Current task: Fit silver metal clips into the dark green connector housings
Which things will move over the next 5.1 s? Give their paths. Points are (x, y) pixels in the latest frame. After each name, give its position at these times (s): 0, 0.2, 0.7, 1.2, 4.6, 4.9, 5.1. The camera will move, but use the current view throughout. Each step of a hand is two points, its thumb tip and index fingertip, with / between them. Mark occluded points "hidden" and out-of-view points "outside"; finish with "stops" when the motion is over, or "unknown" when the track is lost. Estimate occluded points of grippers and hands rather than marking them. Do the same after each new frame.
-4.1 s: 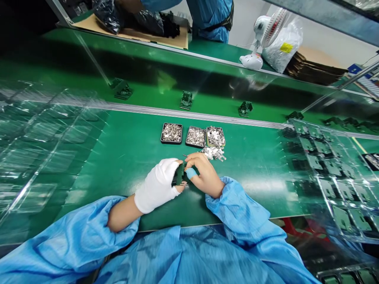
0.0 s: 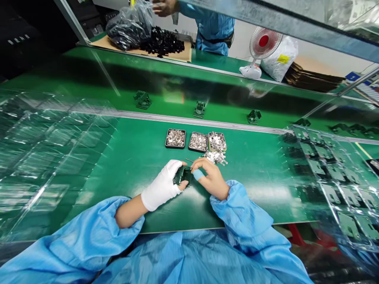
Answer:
dark green connector housing: (182, 175) (183, 177) (183, 178) (185, 179) hidden (187, 173) (191, 169)

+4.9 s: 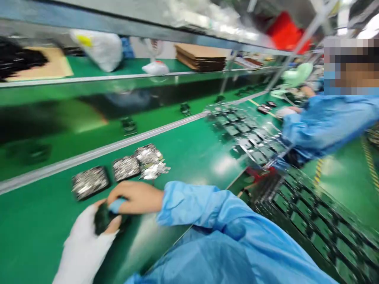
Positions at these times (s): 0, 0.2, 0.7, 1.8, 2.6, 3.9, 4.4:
dark green connector housing: (105, 219) (102, 209) (84, 216) (85, 221) (93, 214) (72, 218) (72, 218)
left hand: (117, 208)/(113, 196) (126, 207)/(116, 195) (127, 211)/(118, 197) (115, 212)/(120, 201) (123, 209)/(112, 194) (96, 208)/(105, 203) (103, 214)/(108, 221)
right hand: (106, 213)/(107, 211) (123, 196)/(120, 199) (126, 200)/(122, 204) (125, 208)/(118, 211) (130, 165)/(129, 168) (114, 181)/(104, 183) (104, 213)/(106, 216)

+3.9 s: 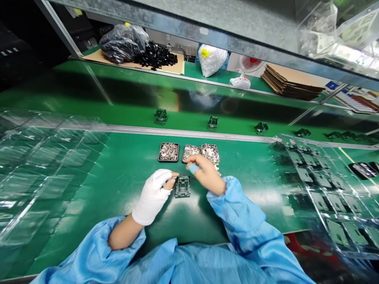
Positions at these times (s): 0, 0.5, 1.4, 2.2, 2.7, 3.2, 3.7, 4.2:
dark green connector housing: (182, 186) (182, 186) (179, 188) (177, 193) (177, 201) (176, 190) (171, 184) (171, 182)
thin L-shaped metal key: (188, 176) (188, 176) (188, 176) (188, 176) (188, 176) (184, 174) (182, 177) (180, 177)
left hand: (174, 178)/(177, 177) (180, 187)/(176, 194) (181, 190)/(180, 178) (180, 192)/(181, 184) (175, 190)/(174, 196) (177, 203)/(171, 183) (168, 197)/(166, 182) (167, 197)/(167, 179)
right hand: (190, 165)/(184, 163) (181, 187)/(180, 189) (190, 186)/(187, 188) (187, 188)/(182, 189) (183, 194)/(178, 194) (188, 176)/(185, 174) (190, 181)/(188, 182) (190, 189)/(182, 188)

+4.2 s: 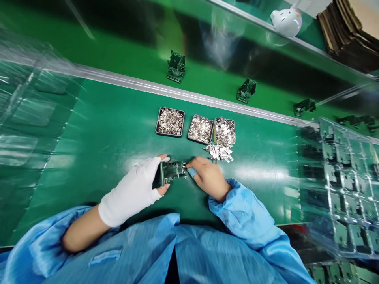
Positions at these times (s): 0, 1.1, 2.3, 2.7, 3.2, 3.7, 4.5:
dark green connector housing: (172, 171) (173, 173) (175, 174) (173, 172) (175, 179) (179, 181) (178, 184)
thin L-shaped metal key: (185, 165) (189, 166) (191, 166) (192, 165) (222, 182) stops
left hand: (167, 180)/(167, 158) (168, 180)/(169, 157) (168, 182)/(170, 160) (169, 181)/(168, 161) (177, 189)/(175, 159) (179, 191)/(182, 163) (173, 173)/(180, 165)
right hand: (195, 171)/(185, 168) (194, 175)/(186, 175) (197, 181)/(189, 180) (200, 169)/(190, 164) (181, 194)/(177, 186) (222, 160)/(217, 158) (188, 173)/(184, 174)

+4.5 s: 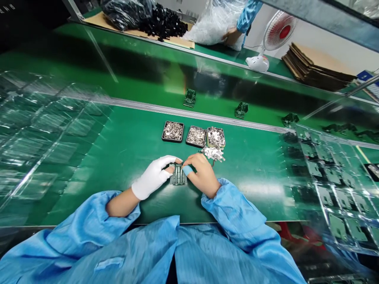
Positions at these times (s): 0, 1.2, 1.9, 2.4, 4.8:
dark green connector housing: (179, 175) (179, 177) (174, 172) (136, 82) (133, 91)
left hand: (175, 166)/(180, 162) (177, 162)/(175, 151) (173, 180)/(168, 160) (141, 89)/(129, 78) (152, 157)/(148, 163)
right hand: (187, 166)/(183, 167) (184, 164)/(183, 161) (182, 170)/(181, 159) (197, 169)/(190, 170) (162, 184)/(167, 150)

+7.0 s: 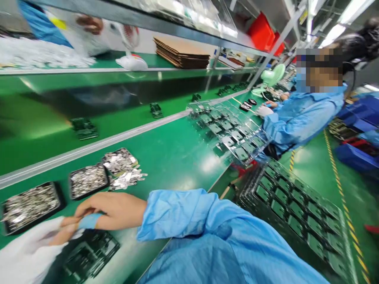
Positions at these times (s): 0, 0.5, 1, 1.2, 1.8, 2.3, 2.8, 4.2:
dark green connector housing: (88, 254) (88, 254) (88, 254) (88, 254) (88, 254) (83, 244) (65, 262) (73, 250)

